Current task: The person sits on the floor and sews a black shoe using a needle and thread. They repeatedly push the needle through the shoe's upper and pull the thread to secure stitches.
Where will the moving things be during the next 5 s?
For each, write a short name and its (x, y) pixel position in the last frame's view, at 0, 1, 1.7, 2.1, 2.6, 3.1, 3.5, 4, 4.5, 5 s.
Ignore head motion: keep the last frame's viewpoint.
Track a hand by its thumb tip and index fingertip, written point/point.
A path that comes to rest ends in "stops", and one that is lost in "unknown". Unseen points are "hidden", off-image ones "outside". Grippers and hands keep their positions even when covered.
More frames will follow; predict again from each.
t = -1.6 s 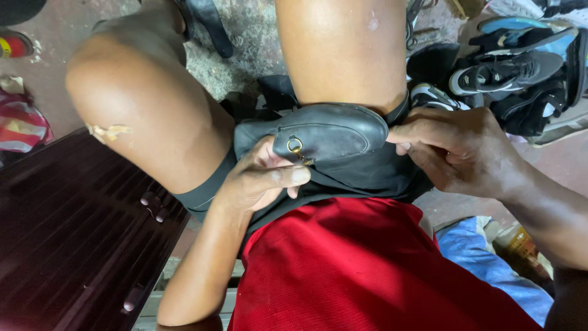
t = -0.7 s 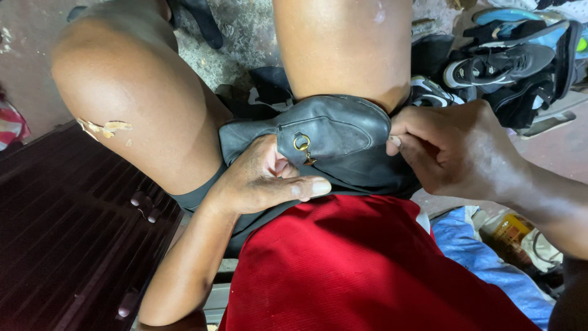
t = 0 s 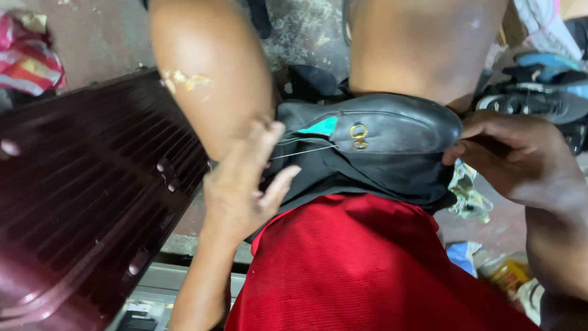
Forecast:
black loafer with gold buckle: (372, 125) (349, 118) (333, 124) (328, 120) (336, 127) (368, 127) (386, 137) (400, 142) (405, 143) (402, 149)
brass-handled sewing awl: hidden hidden hidden hidden hidden (488, 142) (504, 142) (533, 159) (524, 152) (520, 156)
thin sewing thread: (301, 153) (304, 169) (320, 156) (322, 153) (239, 177) (244, 184) (245, 182) stops
left hand: (290, 171)/(271, 135) (252, 182)/(261, 182) (300, 163)/(307, 164) (301, 159)/(305, 159) (329, 170)/(332, 152) (337, 178)/(343, 157) (356, 164)/(357, 159) (374, 164)/(364, 175) (378, 173)/(371, 177) (373, 179)/(386, 172)
right hand: (456, 152)/(451, 149) (374, 164)/(344, 144) (357, 156)/(353, 144) (367, 144)/(366, 139) (372, 172)/(351, 166) (364, 187)/(347, 170) (488, 153)/(479, 116) (498, 163)/(488, 148) (495, 165)/(485, 149) (486, 168)/(481, 154)

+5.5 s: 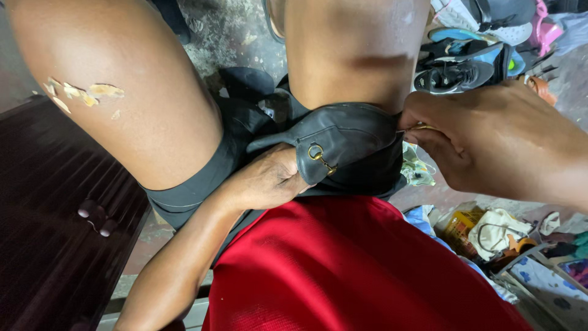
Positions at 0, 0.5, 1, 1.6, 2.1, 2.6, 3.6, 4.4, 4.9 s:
black loafer with gold buckle: (335, 140) (336, 140) (336, 140) (324, 141) (299, 146) (273, 140) stops
brass-handled sewing awl: (424, 128) (423, 129) (423, 136) (414, 131) (408, 127) (427, 117) (362, 153) (381, 160) (395, 165)
thin sewing thread: (184, 206) (178, 207) hidden hidden hidden (354, 142) (303, 158) (331, 168) (344, 144)
left hand: (312, 178)/(326, 172) (313, 177)/(328, 168) (317, 176)/(323, 173) (306, 171)/(312, 169) (279, 165)/(285, 161) (240, 158)/(239, 141) (259, 195)/(271, 129) (373, 210)/(320, 100) (313, 193)/(307, 148)
right hand: (413, 145)/(409, 127) (412, 147)/(413, 131) (409, 148)/(412, 134) (394, 155)/(404, 133) (372, 151)/(422, 125) (386, 145)/(432, 116) (330, 177)/(325, 157) (434, 18)/(433, 2) (370, 164)/(356, 142)

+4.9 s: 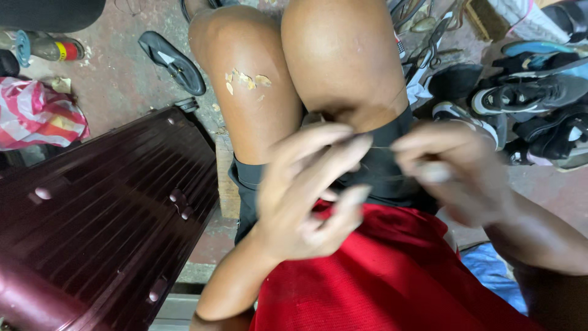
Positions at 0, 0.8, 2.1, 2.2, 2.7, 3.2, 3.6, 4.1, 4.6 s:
black loafer with gold buckle: (317, 121) (331, 132) (335, 138) (333, 132) (328, 135) (336, 127) (347, 130) (333, 130) (329, 134)
brass-handled sewing awl: (434, 171) (409, 108) (397, 113) (397, 112) (423, 114) (384, 100) (404, 97) (382, 92) (367, 95)
thin sewing thread: (381, 148) (267, 172) (317, 171) (315, 170) (310, 168) (295, 181) (291, 179) (304, 159) (293, 165)
left hand: (350, 186)/(341, 143) (287, 180)/(265, 188) (310, 170)/(296, 168) (299, 168)/(290, 168) (296, 160)/(287, 156) (286, 171)/(274, 165) (295, 193)/(290, 191) (293, 175)/(285, 171) (282, 174)/(271, 199)
right hand: (410, 169)/(398, 150) (367, 143)/(363, 87) (355, 150)/(336, 89) (351, 149)/(330, 79) (404, 165)/(380, 79) (350, 143)/(336, 88) (359, 128)/(353, 75) (339, 132)/(326, 78) (340, 122)/(319, 84)

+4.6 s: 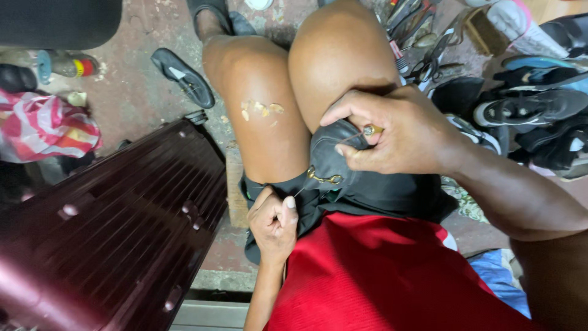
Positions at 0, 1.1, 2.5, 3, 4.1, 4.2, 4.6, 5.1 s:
black loafer with gold buckle: (335, 158) (344, 139) (322, 172) (314, 191) (349, 170) (356, 175) (371, 179) (393, 171)
brass-handled sewing awl: (371, 131) hidden (477, 117) (403, 208) (381, 176) (384, 177) (407, 181) hidden
thin sewing thread: (302, 188) (252, 133) (382, 128) stops
left hand: (292, 195)/(281, 218) (374, 146)/(323, 100) (336, 213)/(313, 124) (282, 234)/(314, 133) (381, 209)/(359, 142) (386, 216)/(367, 141) (393, 199)/(388, 150) (412, 187)/(400, 141)
right hand: (346, 153)/(328, 120) (389, 68)/(387, 98) (525, 85)/(474, 92) (363, 199)/(344, 183) (416, 189)/(388, 171) (423, 194)/(394, 172) (443, 199)/(419, 178) (463, 192)/(414, 168)

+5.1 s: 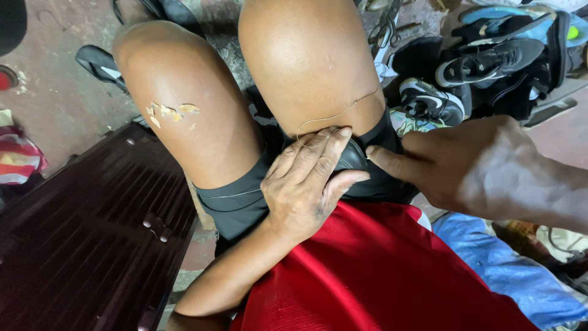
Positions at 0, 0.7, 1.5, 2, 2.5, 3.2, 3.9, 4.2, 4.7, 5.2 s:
black loafer with gold buckle: (349, 156) (337, 157) (327, 171) (320, 169) (298, 155) (293, 148) (319, 133) (325, 125) (306, 138) (313, 143)
thin sewing thread: (335, 114) (335, 114) (335, 114) (221, 222) (232, 183) (227, 172) (220, 202) (206, 215) (201, 182) (201, 188)
left hand: (366, 174)/(344, 129) (355, 172)/(327, 130) (296, 215)/(290, 195) (283, 203)/(288, 172) (294, 207)/(311, 162) (309, 182)/(314, 173) (219, 215)/(204, 211) (185, 222)/(200, 220) (260, 166)/(262, 146) (286, 179)/(292, 165)
right hand: (422, 169)/(369, 151) (405, 152)/(366, 139) (399, 173)/(387, 151) (402, 166)/(387, 159) (393, 159)/(382, 154) (380, 154)/(386, 155) (409, 138)/(401, 133) (409, 129)/(401, 123) (401, 140)/(396, 133) (404, 142)/(397, 137)

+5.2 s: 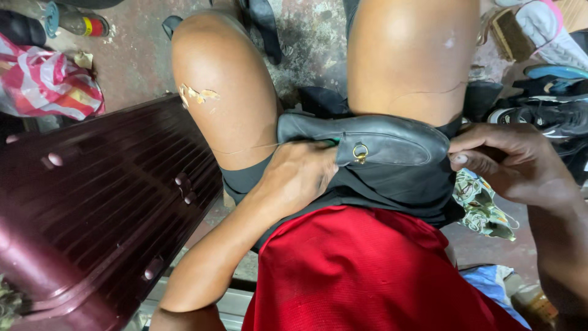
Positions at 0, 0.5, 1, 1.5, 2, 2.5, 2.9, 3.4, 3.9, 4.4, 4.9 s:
black loafer with gold buckle: (367, 141) (377, 143) (390, 153) (382, 146) (377, 150) (374, 152) (377, 153) (374, 156) (375, 156) (403, 157) (405, 151)
brass-handled sewing awl: hidden hidden hidden hidden hidden hidden hidden hidden (508, 168) (501, 193) (444, 201)
thin sewing thread: (257, 147) (244, 158) (253, 158) (439, 101) (435, 109) (434, 113) (434, 110) (422, 110) (445, 180) (301, 156) (295, 159)
left hand: (334, 166)/(344, 154) (347, 157)/(351, 157) (365, 176)/(363, 174) (357, 169)/(361, 164) (351, 171)/(344, 169) (345, 176)/(333, 172) (343, 178)/(336, 176) (344, 177)/(353, 173) (334, 165)/(343, 153) (473, 203)/(488, 186) (466, 203)/(491, 192)
right hand: (460, 163)/(453, 157) (477, 177)/(467, 168) (487, 171)/(479, 163) (464, 185)/(478, 179) (456, 186)/(472, 172) (453, 194)/(467, 182) (454, 186)/(473, 174) (445, 182)/(468, 177) (469, 180)/(519, 176) (465, 213)/(515, 198) (423, 209)/(427, 185)

